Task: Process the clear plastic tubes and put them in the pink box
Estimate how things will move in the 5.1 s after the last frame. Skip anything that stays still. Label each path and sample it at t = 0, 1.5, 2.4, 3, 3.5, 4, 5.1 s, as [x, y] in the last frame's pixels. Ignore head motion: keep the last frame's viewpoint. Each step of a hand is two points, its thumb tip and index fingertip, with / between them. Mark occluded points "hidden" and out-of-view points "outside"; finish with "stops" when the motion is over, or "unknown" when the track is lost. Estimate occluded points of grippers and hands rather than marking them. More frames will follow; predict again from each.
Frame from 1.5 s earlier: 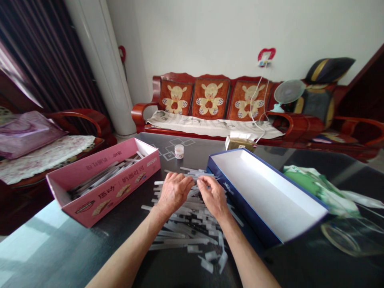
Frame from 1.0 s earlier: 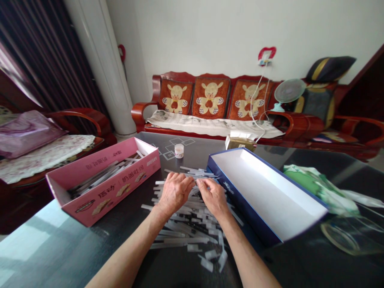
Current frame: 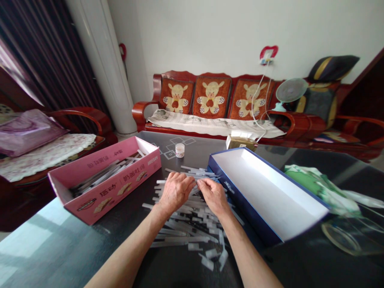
clear plastic tube: [178, 182] [166, 175] [178, 180] [186, 188] [188, 190] [182, 178] [135, 149]
left hand: [194, 182]/[192, 184] [182, 175]/[187, 170] [189, 178]/[189, 177] [195, 185]/[195, 182] [201, 185]/[198, 196] [186, 180]/[190, 178] [147, 147]/[148, 149]
right hand: [199, 180]/[197, 185] [207, 180]/[203, 179] [212, 171]/[214, 170] [204, 173]/[202, 172] [210, 173]/[207, 171] [204, 179]/[200, 174] [213, 178]/[210, 175]

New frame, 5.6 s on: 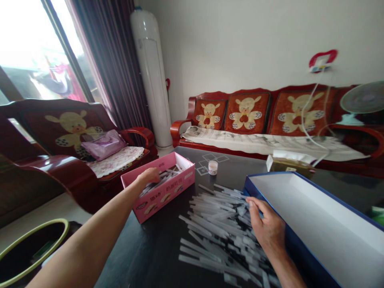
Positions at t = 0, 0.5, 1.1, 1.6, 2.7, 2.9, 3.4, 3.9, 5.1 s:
clear plastic tube: hidden [161, 169] [219, 192] [220, 193] [213, 205] [213, 205] [213, 205] [214, 205] [206, 201]
right hand: [253, 204]/[247, 199] [253, 203]/[248, 199] [236, 202]/[233, 199] [241, 201]/[237, 207] [237, 205]/[233, 205] [236, 206]/[232, 205] [236, 204]/[232, 203] [238, 202]/[234, 211] [237, 208]/[233, 203]

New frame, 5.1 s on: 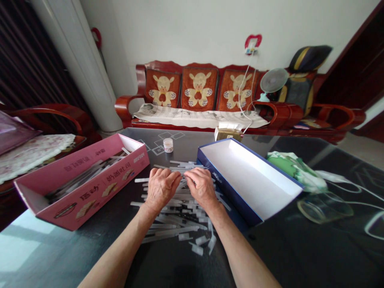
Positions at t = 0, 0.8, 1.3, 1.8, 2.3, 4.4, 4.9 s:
clear plastic tube: [158, 178] [165, 163] [165, 176] [174, 181] [166, 181] hidden hidden
left hand: [180, 177]/[178, 174] [166, 165]/[166, 161] [175, 171]/[174, 171] [184, 177]/[182, 178] [179, 177]/[181, 174] unknown
right hand: [188, 176]/[184, 174] [198, 170]/[194, 165] [197, 166]/[196, 165] [189, 168]/[188, 169] [202, 164]/[200, 161] [195, 173]/[193, 170] [196, 165]/[192, 164]

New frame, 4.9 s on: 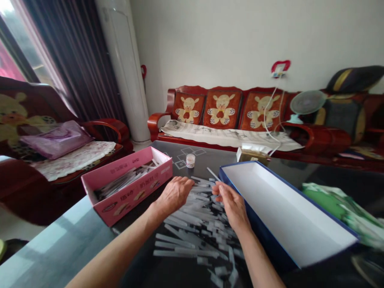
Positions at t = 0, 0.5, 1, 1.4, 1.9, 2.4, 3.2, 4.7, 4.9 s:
clear plastic tube: [182, 186] [194, 190] [194, 193] [193, 194] [193, 194] [192, 194] [192, 195] [177, 183] [176, 178]
left hand: [189, 186]/[192, 186] [206, 192]/[206, 188] [206, 194]/[203, 193] [205, 194]/[203, 193] [206, 194]/[203, 193] [205, 193]/[202, 193] [205, 194]/[203, 194] [188, 184]/[190, 181] [184, 180]/[185, 177]
right hand: [220, 186]/[215, 184] [215, 187]/[213, 194] [212, 191]/[210, 191] [213, 191]/[209, 192] [211, 192]/[209, 191] [211, 193]/[210, 189] [213, 190]/[210, 193] [222, 189]/[221, 189] [225, 189]/[223, 190]

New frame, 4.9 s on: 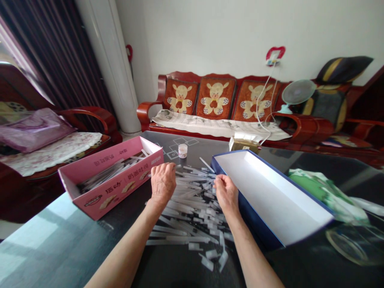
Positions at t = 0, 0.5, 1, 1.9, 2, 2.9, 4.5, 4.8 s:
clear plastic tube: [166, 168] [186, 171] [186, 174] [190, 188] [192, 187] [194, 189] [183, 179] [169, 167]
left hand: [175, 170]/[176, 167] [184, 167]/[181, 167] [190, 176]/[189, 166] [201, 185]/[199, 197] [201, 185]/[201, 194] [203, 187]/[205, 190] [193, 183]/[196, 182] [181, 166]/[185, 165]
right hand: [216, 178]/[215, 178] [211, 176]/[207, 176] [208, 177]/[207, 176] [209, 176]/[205, 176] [209, 176]/[206, 174] [209, 174]/[206, 175] [204, 184]/[200, 178] [206, 183]/[204, 177]

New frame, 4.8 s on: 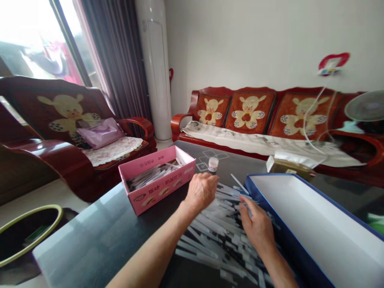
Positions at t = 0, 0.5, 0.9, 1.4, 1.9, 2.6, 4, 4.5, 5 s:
clear plastic tube: hidden hidden [158, 166] [214, 198] [214, 196] [213, 198] stops
right hand: [242, 205]/[239, 198] [243, 205]/[238, 199] [246, 204]/[240, 197] [242, 202]/[235, 202] [236, 203]/[231, 206] [236, 205]/[232, 205] [235, 207]/[233, 200] stops

